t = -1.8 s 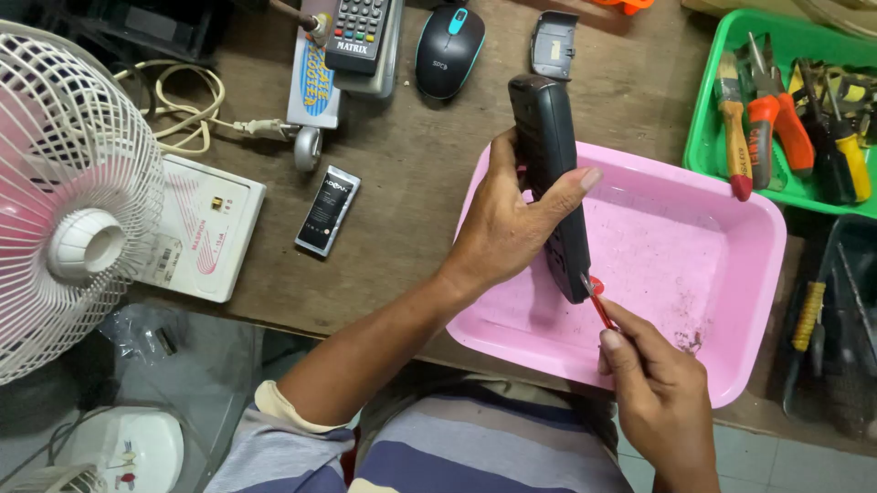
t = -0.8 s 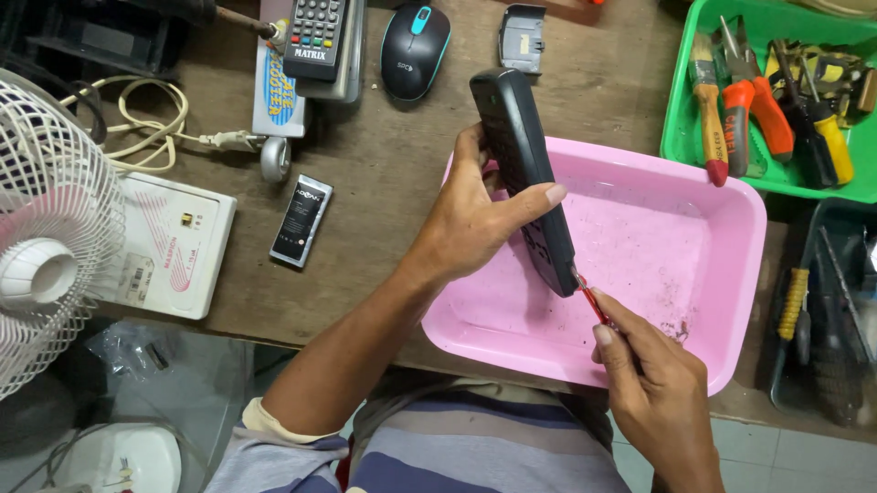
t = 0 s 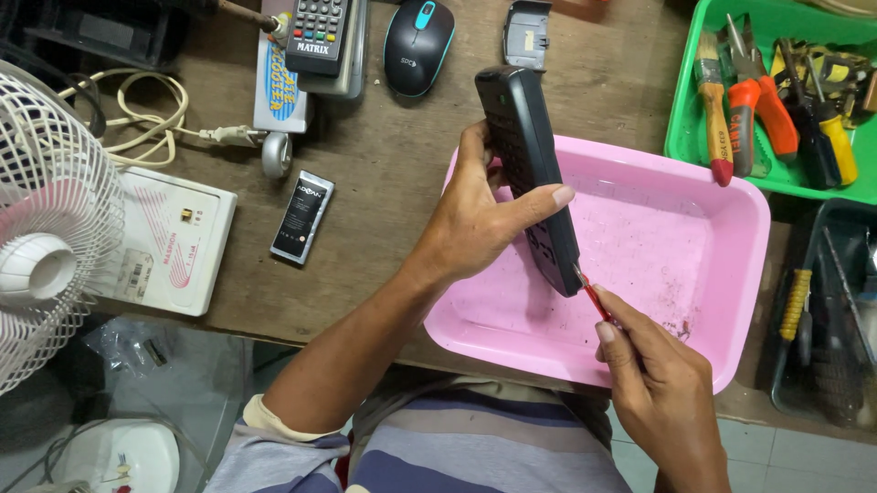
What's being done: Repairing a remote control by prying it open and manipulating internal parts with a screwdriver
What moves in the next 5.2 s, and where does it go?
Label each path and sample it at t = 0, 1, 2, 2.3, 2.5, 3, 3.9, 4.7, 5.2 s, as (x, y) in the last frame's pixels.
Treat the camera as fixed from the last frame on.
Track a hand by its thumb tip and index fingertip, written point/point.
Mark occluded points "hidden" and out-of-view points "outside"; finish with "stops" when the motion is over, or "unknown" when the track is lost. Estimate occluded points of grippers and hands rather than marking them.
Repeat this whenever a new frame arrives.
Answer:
long black remote control: (532, 178) (514, 180) (511, 177) (507, 177) (504, 178) (510, 176) (499, 173) (507, 178) (496, 161)
red tester screwdriver with clear handle: (607, 318) (599, 311) (585, 292) (584, 283) (591, 290) (578, 270) (574, 264) (576, 268) (623, 300)
left hand: (564, 193)/(518, 131) (567, 191)/(504, 146) (572, 198)/(504, 161) (563, 192)/(497, 155) (558, 189)/(497, 154) (572, 197)/(501, 156) (558, 185)/(493, 150) (567, 191)/(503, 157) (547, 186)/(485, 139)
right hand: (605, 331)/(599, 289) (603, 338)/(596, 290) (603, 338)/(589, 282) (602, 334)/(592, 278) (602, 332)/(589, 272) (605, 330)/(588, 265) (612, 358)/(584, 262) (604, 326)/(586, 264) (623, 329)/(612, 269)

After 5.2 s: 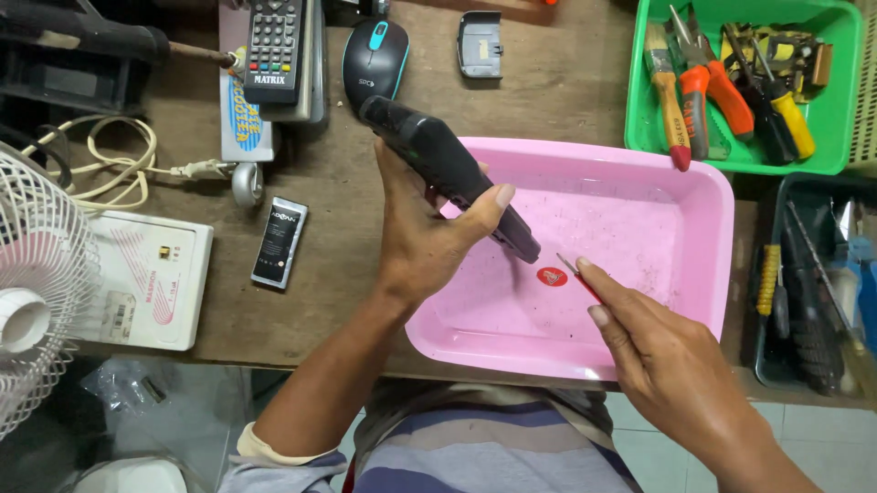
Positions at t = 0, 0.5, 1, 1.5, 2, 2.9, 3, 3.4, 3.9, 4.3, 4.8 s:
long black remote control: (452, 170) (451, 168) (450, 169) (450, 168) (444, 161) (436, 158) (439, 154) (488, 164) (533, 132) (528, 120) (513, 119)
red tester screwdriver with clear handle: (595, 292) (548, 265) (545, 264) (548, 265) (534, 235) (527, 229) (530, 226) (582, 202) (586, 131) (572, 150) (564, 172)
left hand: (504, 189)/(440, 150) (502, 191)/(437, 145) (504, 191)/(439, 146) (504, 189)/(440, 145) (490, 168)/(423, 137) (486, 166)/(415, 140) (487, 159)/(415, 137) (543, 163)/(463, 141) (533, 129)/(544, 90) (540, 120)/(524, 90) (516, 109)/(496, 93)
right hand: (598, 320)/(582, 262) (576, 307)/(556, 259) (573, 303)/(552, 257) (572, 303)/(552, 255) (590, 293)/(543, 232) (563, 275)/(536, 226) (562, 270)/(541, 221) (534, 238)/(558, 202) (583, 156)/(567, 153) (563, 185)/(557, 137) (551, 192)/(544, 147)

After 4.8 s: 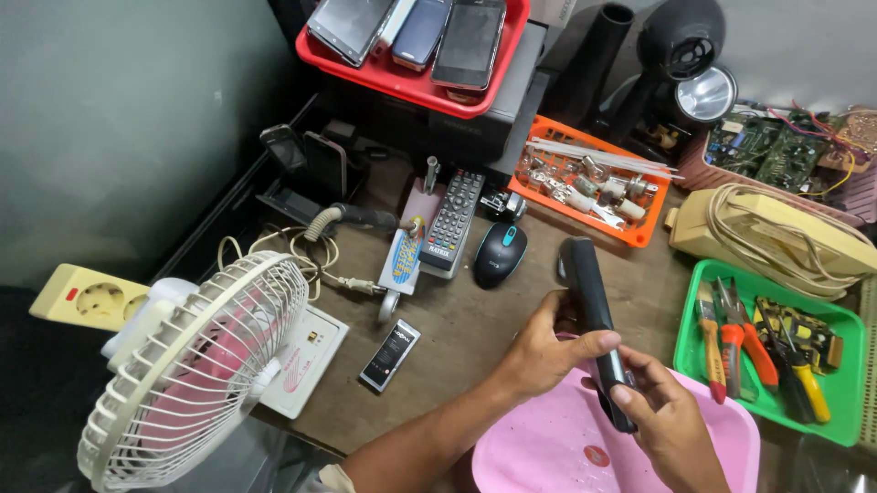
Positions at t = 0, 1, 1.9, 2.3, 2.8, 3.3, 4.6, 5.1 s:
long black remote control: (598, 329) (626, 346) (633, 364) (613, 382) (616, 384) (639, 403) (597, 433) (616, 408)
red tester screwdriver with clear handle: (626, 375) hidden hidden hidden (704, 414) (713, 402) (691, 432) (693, 435)
left hand: (611, 336)/(591, 309) (594, 337)/(591, 328) (600, 344)/(595, 344) (597, 369)/(610, 322) (614, 419)/(620, 338) (633, 455)/(651, 364) (657, 479)/(681, 397) (663, 441)/(659, 358)
right hand: (615, 389)/(611, 348) (700, 377)/(606, 392) (700, 407)/(612, 408) (685, 420)/(597, 435) (695, 425)/(695, 430) (640, 428)/(694, 395) (683, 452)/(682, 426) (706, 439)/(686, 427)

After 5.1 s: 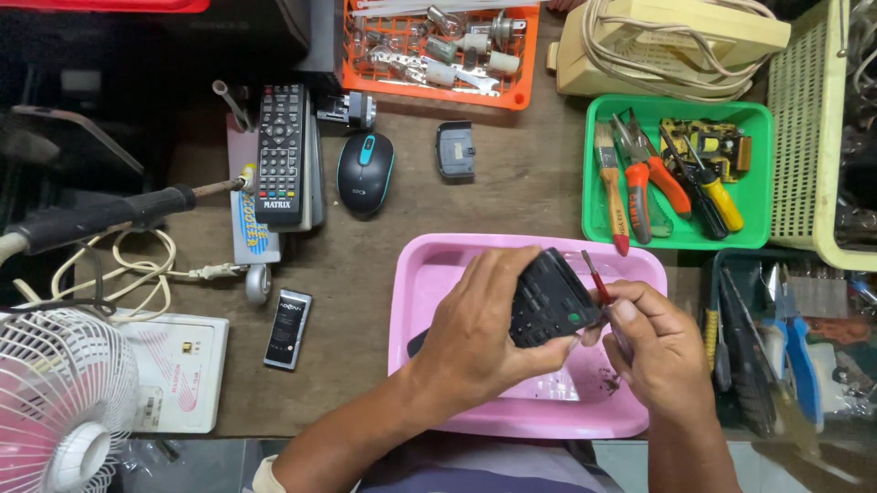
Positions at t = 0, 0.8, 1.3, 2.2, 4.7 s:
long black remote control: (521, 310) (505, 326) (503, 333) (502, 338) (504, 330)
red tester screwdriver with clear handle: (607, 303) (592, 335) (598, 340) (563, 359) hidden
left hand: (562, 336)/(539, 252) (510, 281)/(502, 236) (514, 293)/(517, 242) (502, 268)/(517, 247) (503, 306)/(497, 247)
right hand: (618, 303)/(600, 295) (596, 331)/(571, 305) (590, 329)/(585, 311) (547, 338)/(548, 331) outside

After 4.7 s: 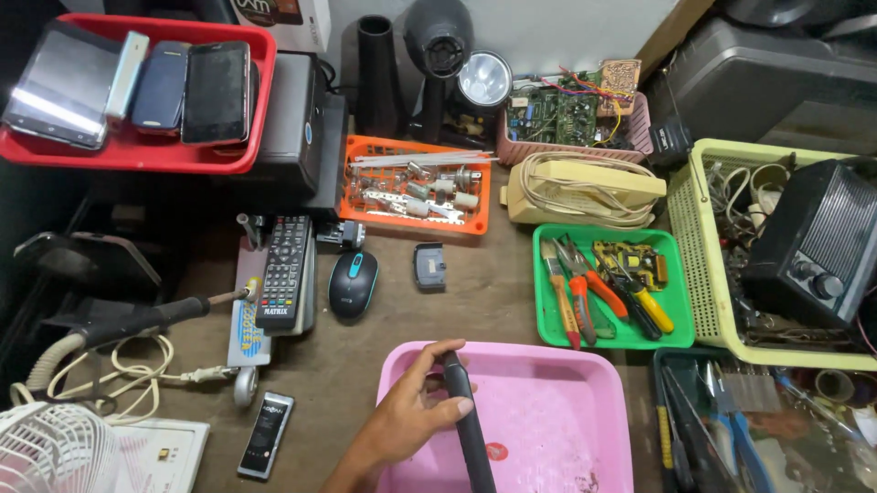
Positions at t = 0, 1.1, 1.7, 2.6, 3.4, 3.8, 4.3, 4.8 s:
long black remote control: (469, 427) (479, 444) (418, 422) (380, 410) (392, 368) (426, 341) (421, 350) (409, 348)
dark gray battery cover: (430, 267) (430, 267) (430, 267) (430, 267) (457, 289) (477, 306) (488, 339) (489, 415)
left hand: (466, 403)/(461, 348) (467, 389)/(464, 332) (416, 430)/(429, 389) (359, 410)/(404, 386) (359, 344)/(418, 352) (423, 323)/(447, 309) (430, 346)/(448, 328) (381, 317)/(436, 324)
right hand: outside/(835, 413) (489, 474)/(488, 413) (534, 439)/(531, 399) (496, 378)/(481, 355) (434, 268)/(434, 251) (493, 277)/(486, 259) (489, 331)/(487, 288) (492, 409)/(478, 387)

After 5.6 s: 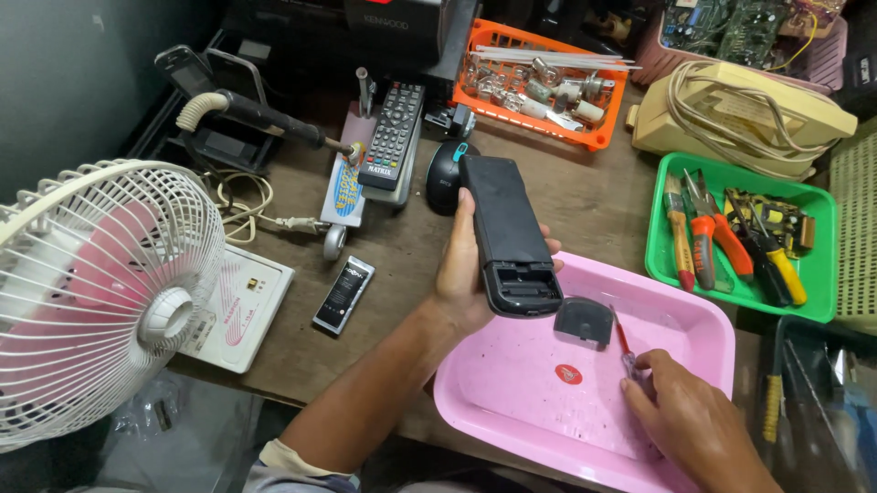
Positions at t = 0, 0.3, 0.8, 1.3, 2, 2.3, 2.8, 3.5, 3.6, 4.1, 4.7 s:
long black remote control: (510, 236) (513, 237) (513, 239) (521, 240) (522, 246) (522, 250) (523, 248) (511, 240) (509, 238) stops
red tester screwdriver with clear handle: (629, 362) (656, 367) (646, 366) (615, 361) (585, 355) (575, 344) (555, 334) (568, 342) (582, 343) (575, 350) (551, 342)
left hand: (459, 191)/(537, 221) (464, 192)/(541, 211) (468, 196)/(548, 244) (477, 198)/(559, 253) (484, 200)/(562, 221) (486, 201)/(561, 227) (487, 201)/(563, 261) (467, 201)/(543, 244) (466, 198)/(541, 241) (480, 201)/(535, 235) (523, 222)/(507, 223)
right hand: (628, 386)/(639, 370) (656, 397)/(664, 374) (667, 399)/(655, 369) (636, 394)/(620, 360) (598, 403)/(594, 357) (590, 389)/(578, 346) (568, 370)/(562, 335) (578, 382)/(577, 344) (602, 379)/(592, 345) (600, 387)/(596, 342) (568, 375)/(566, 335)

